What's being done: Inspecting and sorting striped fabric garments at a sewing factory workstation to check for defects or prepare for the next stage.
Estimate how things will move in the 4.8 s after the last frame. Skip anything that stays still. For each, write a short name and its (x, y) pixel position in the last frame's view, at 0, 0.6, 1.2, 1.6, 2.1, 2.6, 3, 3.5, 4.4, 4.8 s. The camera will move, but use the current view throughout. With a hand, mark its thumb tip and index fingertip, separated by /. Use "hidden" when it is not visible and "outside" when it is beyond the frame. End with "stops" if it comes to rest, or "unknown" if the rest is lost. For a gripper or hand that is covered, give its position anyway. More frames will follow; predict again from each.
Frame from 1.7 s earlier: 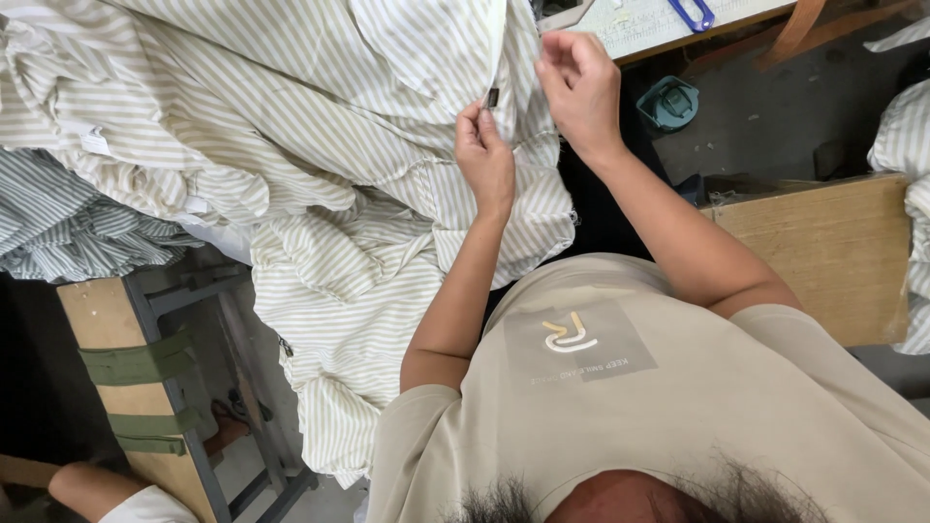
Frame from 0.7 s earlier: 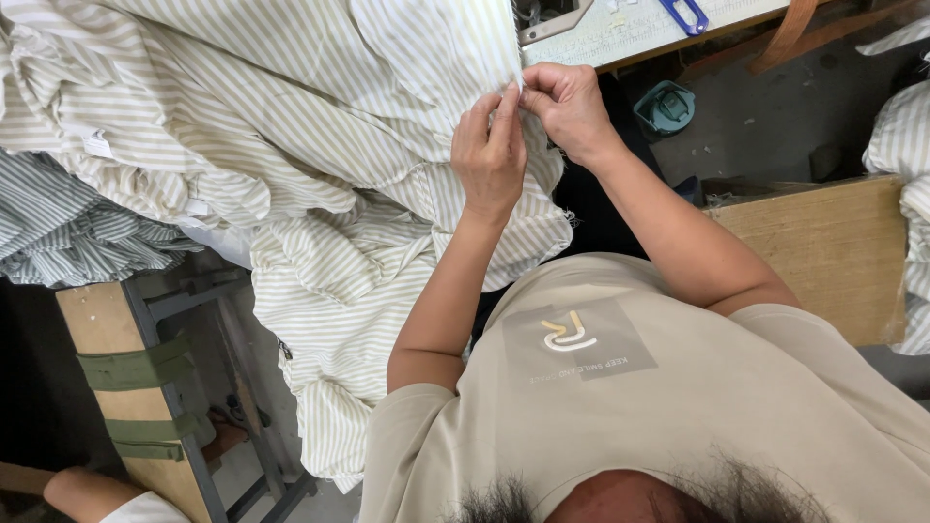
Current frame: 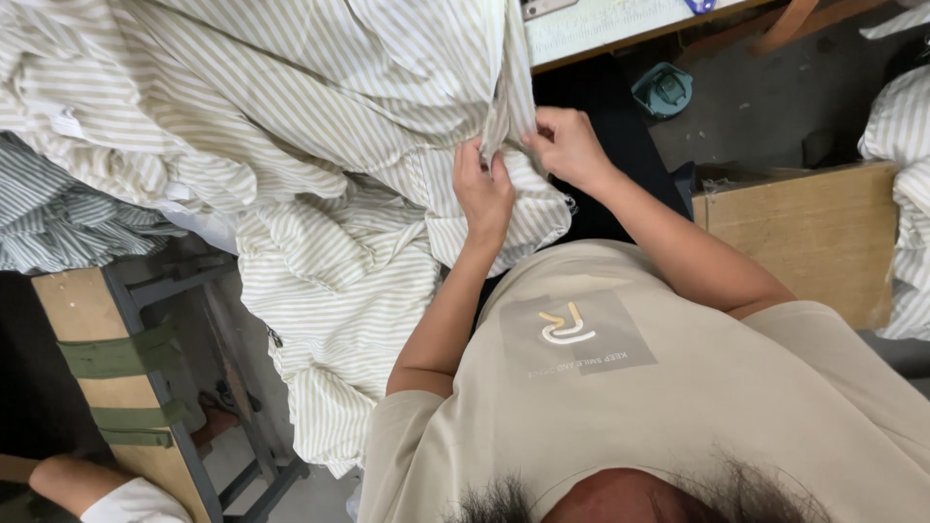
beige and white striped garment: (389, 90) (388, 121) (383, 139) (385, 145) (388, 148) (384, 151) (384, 140) (358, 115) (360, 94) (356, 96)
left hand: (497, 153)/(489, 145) (477, 181)/(479, 179) (462, 180)/(464, 171) (494, 192)/(494, 182) (495, 190)/(500, 181) (492, 193)/(500, 184) (512, 191)/(497, 180) (490, 208)/(496, 194) (514, 173)/(523, 178) (512, 179)/(519, 189)
right hand: (525, 135)/(531, 139) (517, 181)/(513, 178) (512, 192)/(512, 190) (512, 195)/(512, 191) (511, 194)/(515, 191) (510, 191)/(512, 187) (521, 182)/(510, 185) (509, 96)/(500, 94) outside outside

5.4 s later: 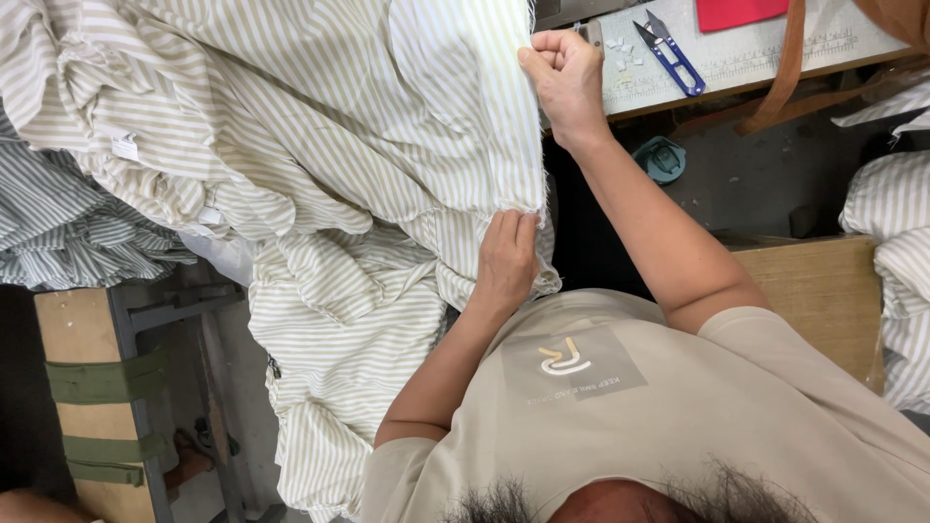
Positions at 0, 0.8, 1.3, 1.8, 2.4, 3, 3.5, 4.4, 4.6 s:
beige and white striped garment: (400, 138) (402, 122) (402, 120) (403, 116) (402, 120) (405, 119) (404, 118) (401, 112) (398, 111)
left hand: (527, 218)/(533, 227) (511, 47)/(517, 20) (514, 43)/(515, 1) (464, 70)/(461, 60) (490, 103)/(488, 81) (470, 77)/(472, 74) (422, 49)/(423, 32) (505, 36)/outside (505, 32)/outside
right hand: (521, 50)/(524, 46) (524, 63)/(524, 77) (520, 48)/(525, 65) (519, 47)/(529, 68) (522, 50)/(534, 70) (521, 52)/(535, 73) (528, 48)/(534, 70) (523, 48)/(526, 66) (519, 52)/(519, 63)

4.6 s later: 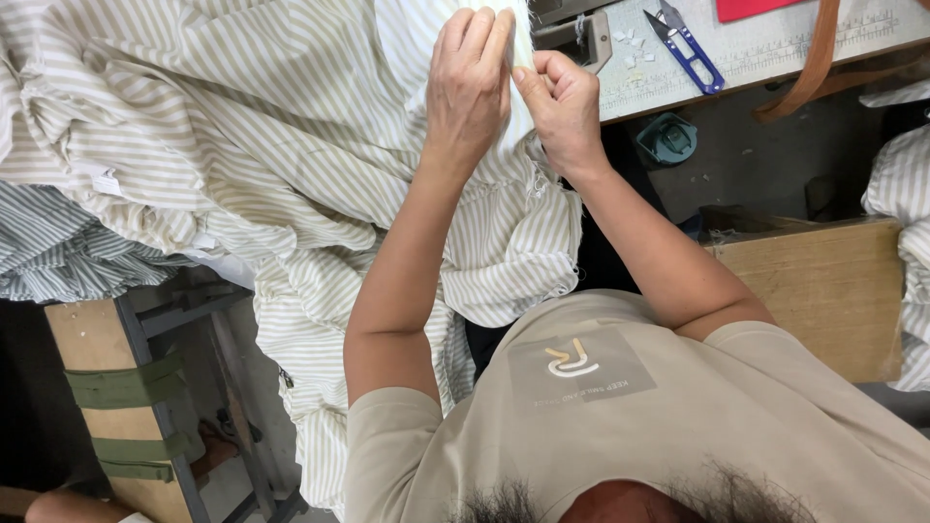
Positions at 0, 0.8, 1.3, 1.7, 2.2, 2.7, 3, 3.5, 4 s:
beige and white striped garment: (389, 142) (383, 138) (379, 134) (377, 131) (374, 137) (381, 142) (385, 146) (385, 121) (368, 108)
left hand: (501, 52)/(506, 13) (490, 33)/(502, 11) (481, 11)/(488, 8) (484, 32)/(490, 27) (471, 14)/(477, 13) (434, 50)/(436, 18) (388, 120)/(371, 106) (257, 71)/(264, 80) (418, 9)/outside
right hand: (517, 69)/(517, 81) (518, 52)/(512, 62) (517, 61)/(516, 81) (515, 61)/(519, 85) (511, 43)/(519, 69) (513, 100)/(527, 111) (536, 117)/(545, 131) (524, 70)/(532, 90) (525, 69)/(533, 91)

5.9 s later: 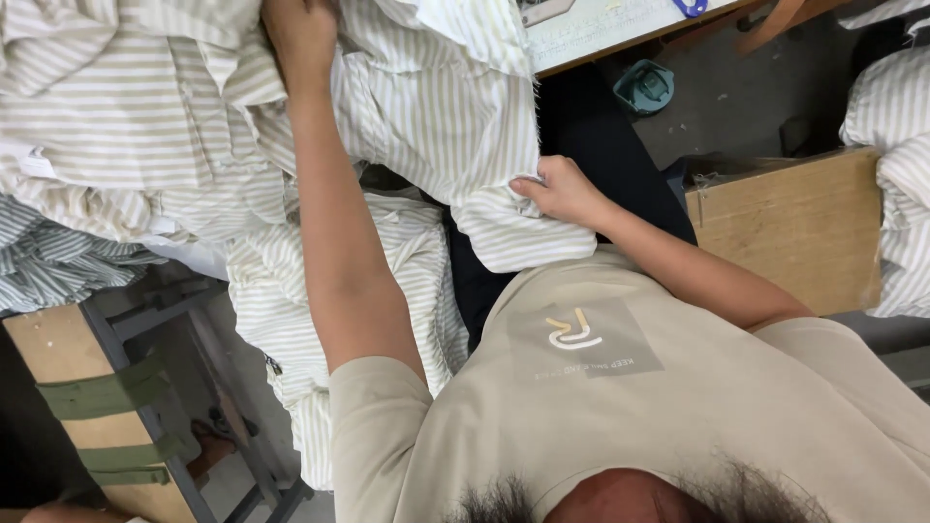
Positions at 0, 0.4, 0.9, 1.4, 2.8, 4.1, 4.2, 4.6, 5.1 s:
beige and white striped garment: (363, 87) (344, 91) (353, 81) (362, 86) (345, 87) (336, 98) (335, 97) (328, 94) (313, 90)
right hand: (519, 187)/(519, 183) (512, 192)/(518, 195) (521, 171)/(527, 161) (510, 82)/(519, 67) (507, 93)/(500, 90) (484, 79)/(483, 92) (486, 76)/(480, 90) (488, 63)/(478, 86) outside

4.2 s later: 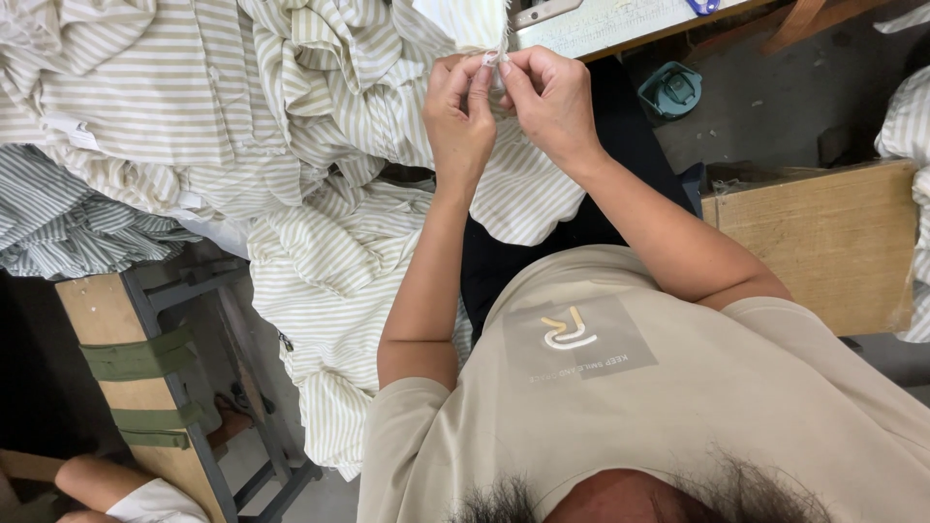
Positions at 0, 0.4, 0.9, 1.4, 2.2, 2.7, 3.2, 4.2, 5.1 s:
beige and white striped garment: (356, 80) (350, 78) (336, 73) (332, 70) (332, 64) (335, 63) (333, 65) (329, 63) (322, 55)
left hand: (485, 71)/(495, 63) (484, 73)/(484, 60) (492, 66)/(499, 60) (495, 59)/(504, 63) (423, 20)/(439, 22) outside outside outside outside
right hand: (502, 64)/(495, 77) (505, 51)/(494, 74) outside outside/(504, 3) outside/(508, 11) outside/(508, 9) outside/(508, 9) outside/(504, 8) outside

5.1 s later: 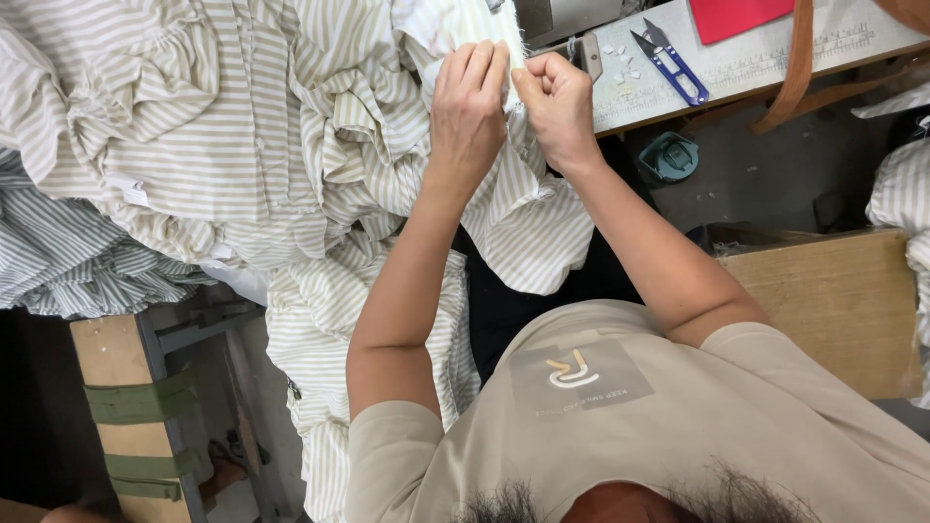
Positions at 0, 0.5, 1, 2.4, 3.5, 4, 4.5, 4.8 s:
beige and white striped garment: (363, 125) (360, 122) (355, 119) (372, 117) (395, 102) stops
left hand: (493, 69)/(501, 44) (482, 47)/(488, 33) (473, 28)/(481, 24) (402, 90)/(402, 83) (509, 70)/(514, 62) (504, 60)/(505, 33) (496, 41)/(502, 53) (488, 46)/(493, 53)
right hand: (514, 66)/(516, 81) (507, 42)/(519, 48) (505, 31)/(519, 38) (512, 177)/(542, 192) (524, 67)/(518, 67) (516, 59)/(516, 64) (514, 52)/(516, 63) (512, 52)/(513, 64)

